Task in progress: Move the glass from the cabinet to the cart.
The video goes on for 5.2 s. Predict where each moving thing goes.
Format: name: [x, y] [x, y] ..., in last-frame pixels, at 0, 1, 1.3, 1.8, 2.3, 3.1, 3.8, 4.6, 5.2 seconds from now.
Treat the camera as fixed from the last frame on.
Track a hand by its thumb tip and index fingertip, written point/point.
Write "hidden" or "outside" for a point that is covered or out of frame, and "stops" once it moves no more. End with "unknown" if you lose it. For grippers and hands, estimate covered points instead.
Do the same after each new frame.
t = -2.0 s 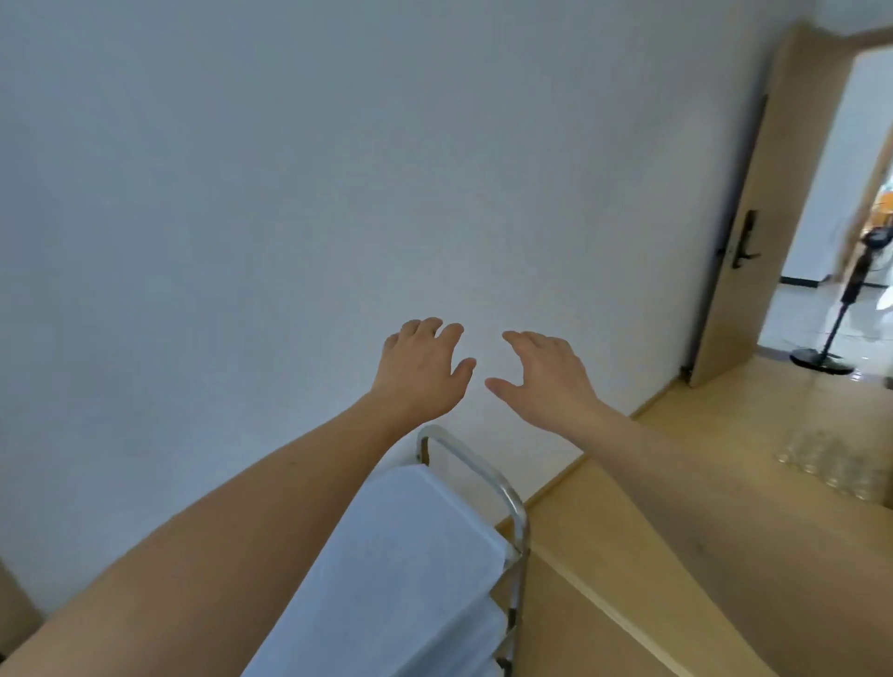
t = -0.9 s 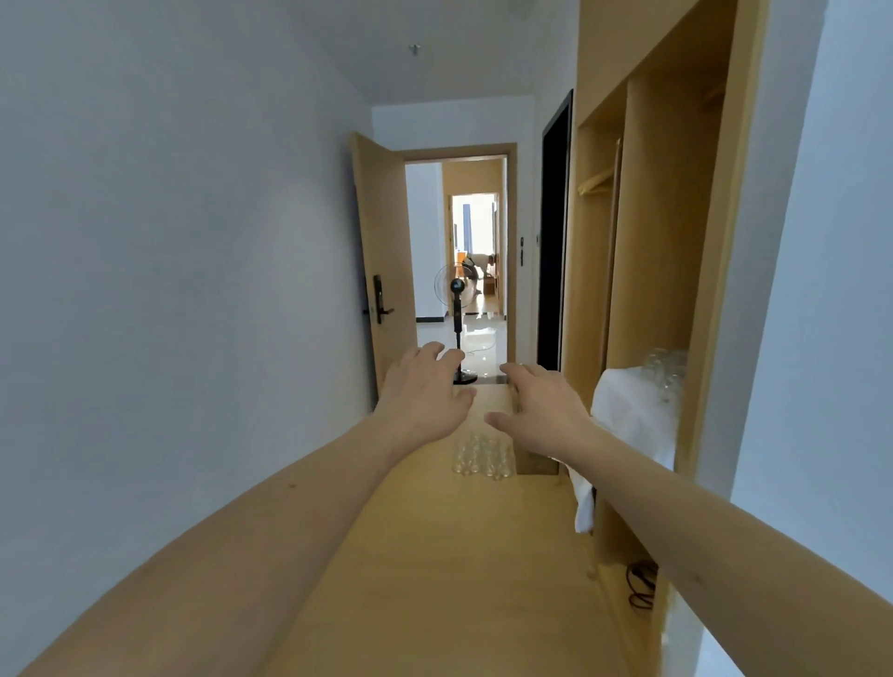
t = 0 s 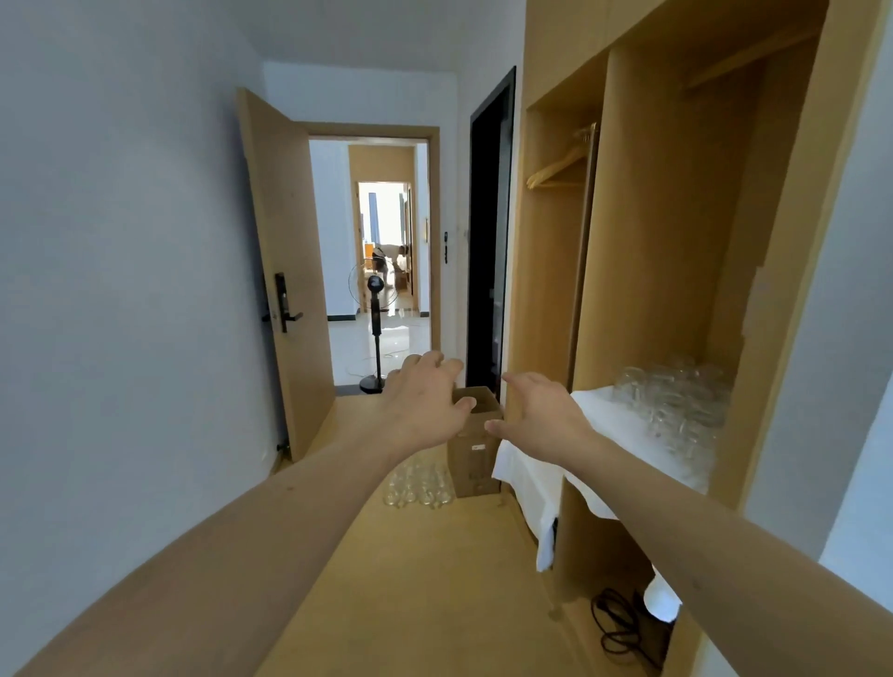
dimpled glass mug: hidden hidden [819, 432] [819, 432] [819, 432] [819, 432] [817, 423] [765, 341] [735, 321]
left hand: [469, 394]/[458, 362] [528, 349]/[525, 332] [558, 345]/[556, 328] [598, 343]/[599, 333] [628, 331]/[637, 323] [730, 362]/[750, 353] [776, 383]/[794, 376] [723, 340]/[739, 332] [684, 372]/[693, 368]
right hand: [482, 419]/[500, 369] [530, 360]/[549, 334] [559, 353]/[574, 337] [604, 355]/[623, 342] [638, 345]/[659, 339] [740, 377]/[781, 378] [795, 423]/[830, 418] [756, 349]/[784, 325] [739, 319]/[750, 326]

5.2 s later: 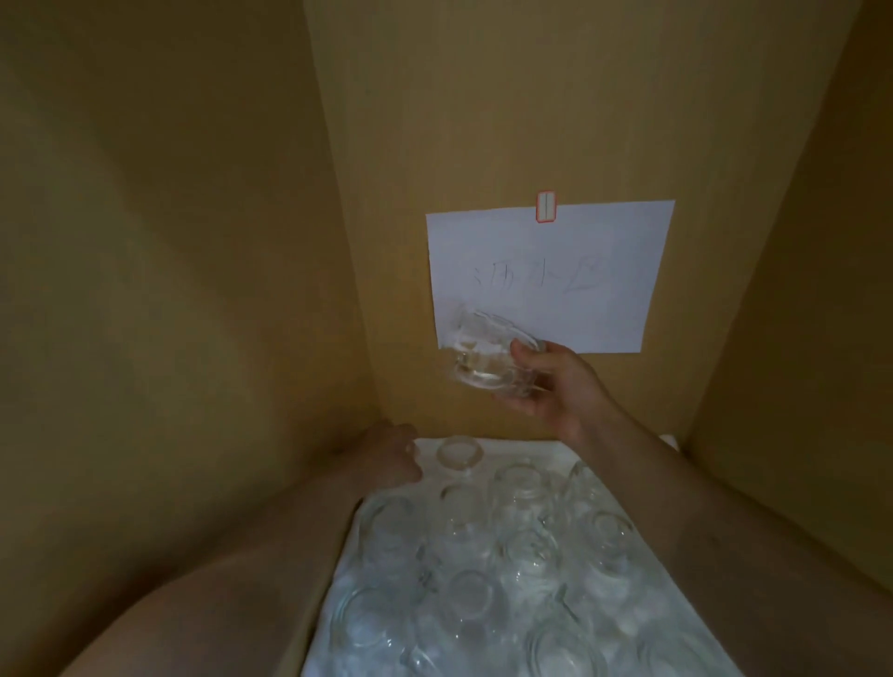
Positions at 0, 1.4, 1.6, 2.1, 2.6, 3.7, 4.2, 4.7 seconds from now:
dimpled glass mug: [491, 355] outside outside hidden hidden hidden hidden hidden
tall clear glass: hidden [569, 418] outside hidden hidden hidden hidden hidden
left hand: [417, 478]/[412, 449] [585, 453]/[589, 404] outside/[829, 588] unknown
right hand: [506, 351]/[504, 347] outside/[867, 549] unknown

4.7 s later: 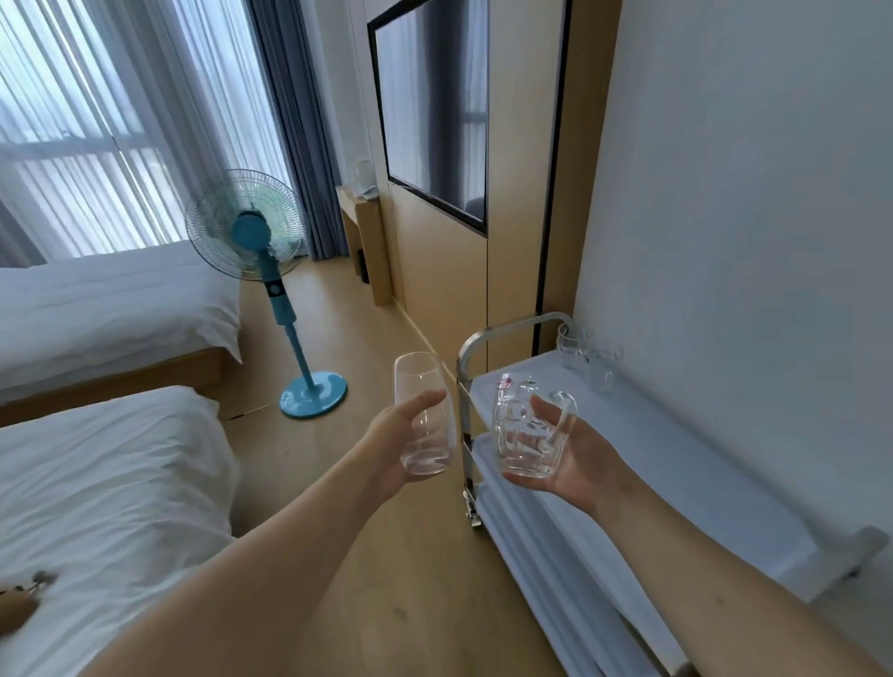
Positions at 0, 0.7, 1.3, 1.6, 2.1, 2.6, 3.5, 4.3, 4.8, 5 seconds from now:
dimpled glass mug: [530, 427] [561, 393] [589, 403] [618, 405] [641, 400] [640, 393] [631, 392] [639, 391] stops
tall clear glass: [423, 413] [496, 343] [521, 351] [548, 349] [566, 358] [564, 365] [558, 363] [546, 360] [502, 378] [492, 388]
left hand: [449, 398]/[442, 409] [512, 329]/[507, 348] [538, 336]/[527, 356] [566, 338]/[551, 349] [577, 368]/[559, 354] [572, 382]/[560, 359] [568, 382]/[555, 355] [550, 378]/[543, 353] [499, 394]/[501, 371] [488, 403]/[493, 382]
right hand: [525, 403]/[505, 410] [545, 364]/[551, 380] [575, 371]/[582, 387] [605, 377]/[616, 391] [612, 391]/[654, 390] [611, 394]/[650, 377] [605, 392]/[644, 376] [602, 426]/[635, 422] [528, 437]/[559, 436] [509, 449]/[539, 445]

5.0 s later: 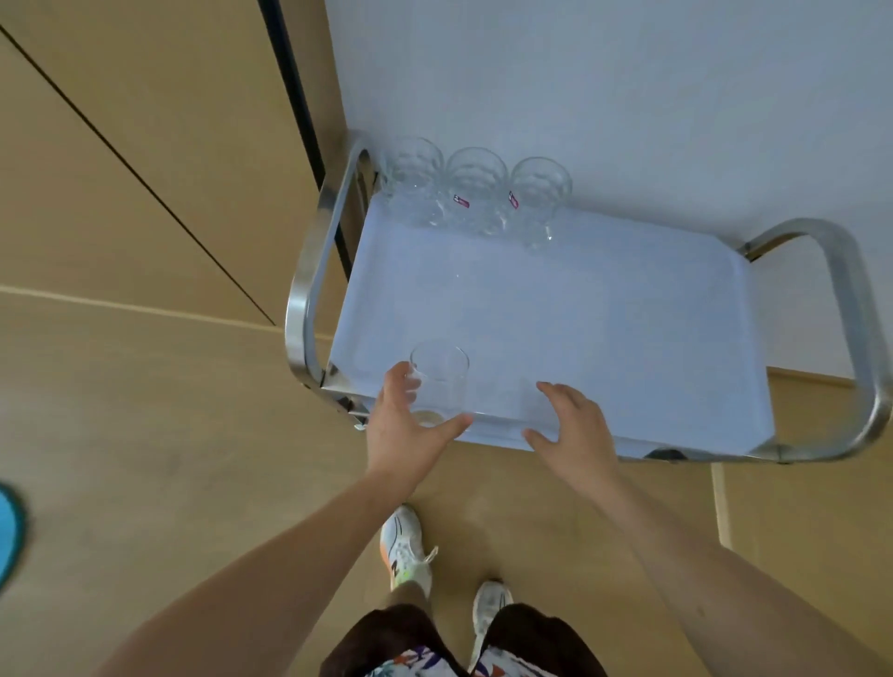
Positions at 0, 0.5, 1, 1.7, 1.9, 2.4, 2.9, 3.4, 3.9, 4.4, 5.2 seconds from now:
tall clear glass: [438, 381] [477, 485] [499, 463] [491, 421] [491, 403] [491, 389] [481, 368] [472, 297] [474, 278] [473, 292] hidden
left hand: [472, 416]/[417, 366] [503, 505]/[451, 459] [516, 471]/[478, 437] [509, 422]/[476, 391] [510, 406]/[477, 374] [460, 390]/[447, 364] [462, 391]/[452, 367] [462, 390]/[450, 367] [462, 390]/[451, 368] [463, 391]/[451, 370] [483, 485]/[465, 446]
right hand: [527, 429]/[541, 383] [551, 502]/[559, 454] [536, 474]/[550, 436] [513, 432]/[533, 402] [511, 427]/[530, 397] [479, 408]/[513, 368] [459, 380]/[487, 349] [448, 306]/[481, 279] [454, 289]/[491, 260] [464, 330]/[488, 303] [505, 483]/[522, 447]

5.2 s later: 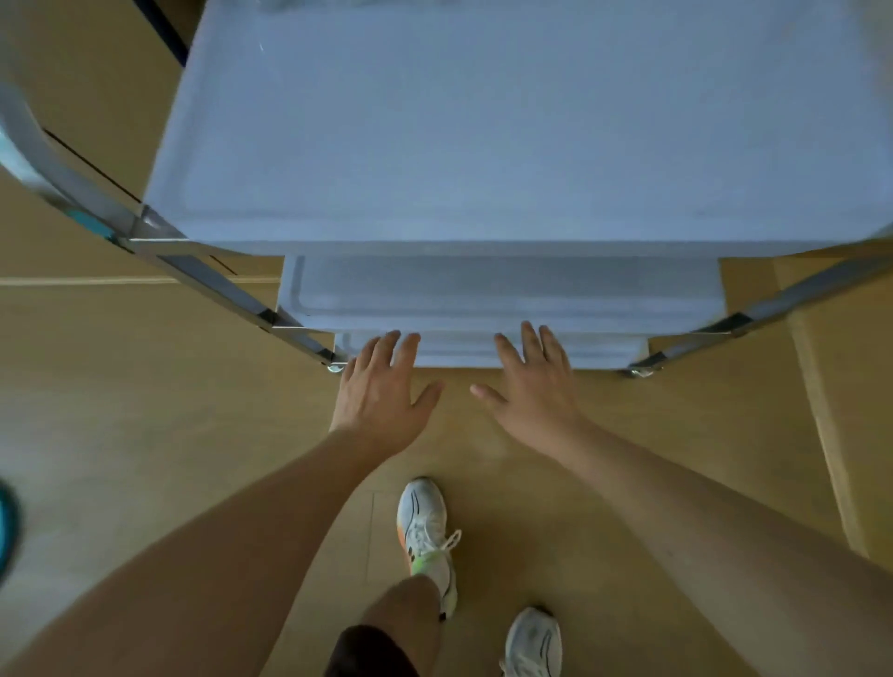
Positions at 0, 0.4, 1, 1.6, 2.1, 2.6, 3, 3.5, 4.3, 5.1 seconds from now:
left hand: [437, 379]/[409, 333] [691, 150]/outside unknown
right hand: [473, 377]/[499, 329] [802, 205]/[842, 31] unknown

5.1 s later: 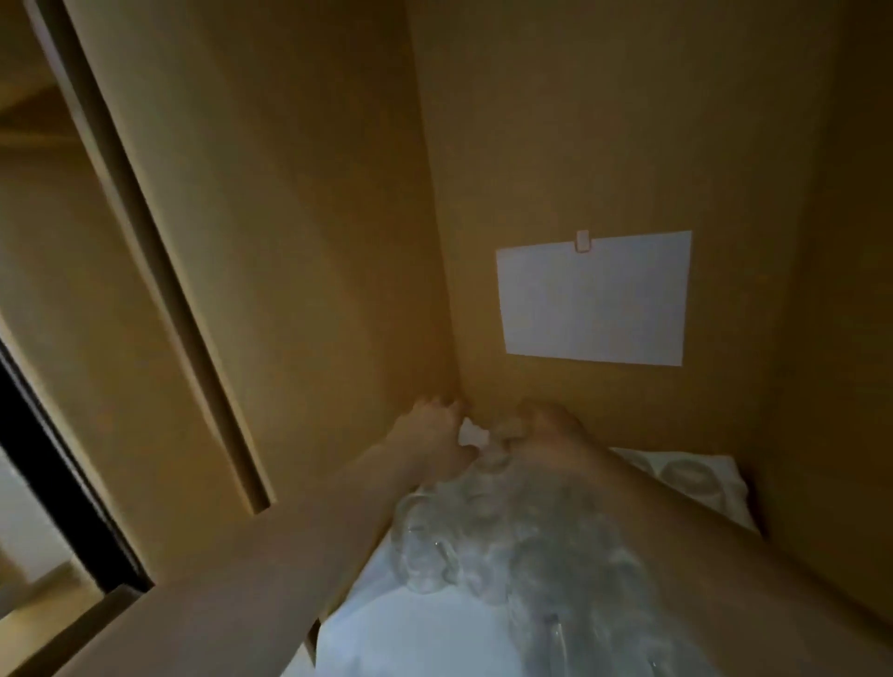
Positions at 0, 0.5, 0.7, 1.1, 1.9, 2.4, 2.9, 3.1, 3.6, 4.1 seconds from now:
dimpled glass mug: hidden hidden [541, 462] [545, 471] [548, 428] [565, 296] [552, 323] [568, 377] outside hidden
tall clear glass: [512, 435] [512, 435] [512, 435] [521, 452] [498, 399] [467, 314] [454, 333] [444, 354] [489, 434] hidden
left hand: [475, 448]/[466, 412] [502, 429]/[503, 399] [512, 444]/[520, 414] [525, 463]/[526, 435] [502, 422]/[511, 383] [484, 311]/[445, 287] [433, 318]/[458, 331] [442, 373]/[468, 367] [440, 451]/[561, 424] unknown
right hand: [495, 446]/[503, 438] [528, 455]/[542, 433] [531, 483]/[543, 451] [536, 498]/[538, 465] [531, 458]/[536, 428] [563, 275]/[578, 275] [546, 310]/[575, 303] [552, 393]/[579, 371] outside/[687, 628] unknown

